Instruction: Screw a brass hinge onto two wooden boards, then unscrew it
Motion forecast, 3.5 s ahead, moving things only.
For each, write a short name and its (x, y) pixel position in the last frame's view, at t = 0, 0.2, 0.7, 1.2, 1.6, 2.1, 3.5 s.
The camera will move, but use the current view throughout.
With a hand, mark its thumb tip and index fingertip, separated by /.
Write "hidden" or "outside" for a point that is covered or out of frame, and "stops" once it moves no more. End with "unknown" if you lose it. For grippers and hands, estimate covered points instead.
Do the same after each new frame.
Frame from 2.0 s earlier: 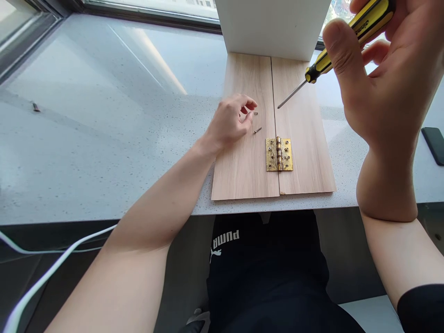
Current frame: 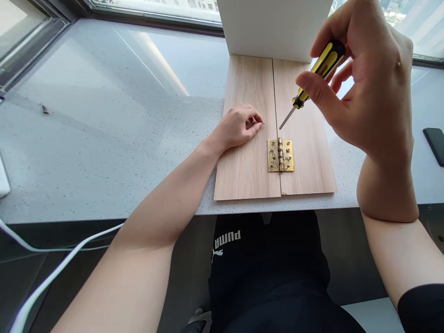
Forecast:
yellow and black screwdriver: (312, 83) (319, 77) (384, 37) (335, 128) (319, 127) hidden (328, 116)
two wooden boards joined by a brass hinge: (275, 126) (275, 126) (275, 126) (275, 126) (273, 130) stops
left hand: (260, 126)/(261, 127) (260, 126)/(261, 128) (257, 120)/(259, 118) (233, 103)/(227, 92) (227, 105)/(226, 95) (224, 100)/(221, 91) (223, 72)/(218, 66)
right hand: (301, 86)/(319, 73) (305, 76)/(327, 63) (322, 55)/(326, 42) (316, 103)/(319, 101) (301, 111)/(305, 107) unknown

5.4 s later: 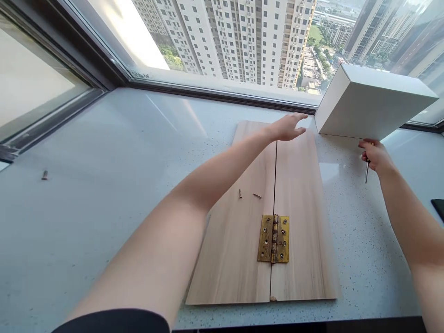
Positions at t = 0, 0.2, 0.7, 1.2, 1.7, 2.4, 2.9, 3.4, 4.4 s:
yellow and black screwdriver: (368, 165) (357, 187) (341, 200) (332, 177) (329, 171) hidden hidden hidden (282, 167)
white cardboard box: (371, 105) (371, 105) (371, 105) (371, 105) (371, 105) (372, 108) hidden hidden outside
two wooden boards joined by a brass hinge: (272, 202) (272, 202) (278, 197) (275, 171) stops
left hand: (303, 130)/(307, 116) (260, 138)/(254, 124) (237, 187)/(228, 184) (240, 165)/(232, 166) (239, 162)/(234, 165) (229, 156)/(231, 162) (229, 160)/(230, 160) (231, 158)/(232, 160) (264, 186)/(269, 178)
right hand: (348, 143)/(350, 144) (331, 167)/(330, 167) (316, 186)/(316, 176) (308, 167)/(310, 163) (310, 163)/(312, 155) (311, 130)/(320, 114) unknown

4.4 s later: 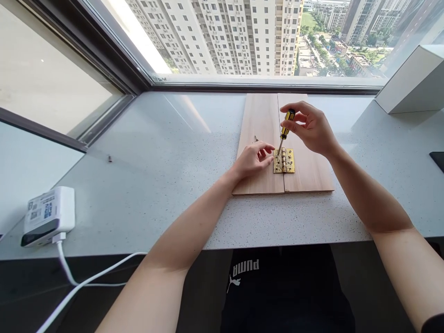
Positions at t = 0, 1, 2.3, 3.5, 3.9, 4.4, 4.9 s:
yellow and black screwdriver: (284, 130) (281, 134) (271, 131) (272, 132) (274, 136) (280, 130) (272, 134)
left hand: (272, 158)/(275, 152) (274, 160)/(276, 158) (264, 153)/(267, 152) stops
right hand: (283, 125)/(279, 114) (280, 129)/(272, 118) (264, 98)/(266, 121) (257, 101)/(264, 118) (251, 102)/(274, 125) (261, 91)/(272, 114) (262, 90)/(264, 119)

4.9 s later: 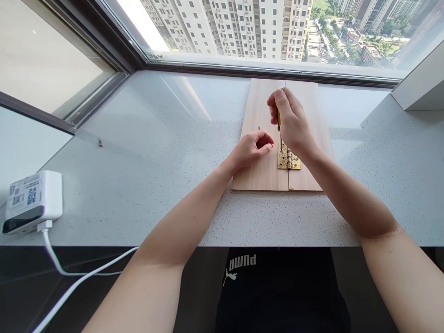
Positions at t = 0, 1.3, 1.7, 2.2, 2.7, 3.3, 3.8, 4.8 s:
right hand: (271, 72)/(271, 108) (266, 74)/(277, 107) (278, 64)/(284, 110) (273, 69)/(278, 101) (267, 82)/(277, 106) (263, 81)/(285, 115) (279, 73)/(280, 102) (273, 76)/(285, 109)

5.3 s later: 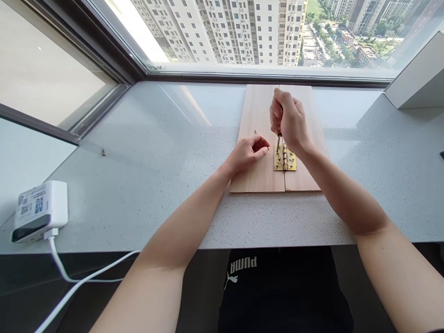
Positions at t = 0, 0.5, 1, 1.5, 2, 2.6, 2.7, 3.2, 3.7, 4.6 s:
right hand: (266, 72)/(279, 114) (269, 68)/(271, 103) (260, 80)/(272, 103) (262, 94)/(276, 116) (278, 66)/(283, 109) (262, 83)/(265, 105) (264, 86)/(274, 113) (267, 71)/(277, 97) (263, 85)/(274, 109) (270, 67)/(272, 100)

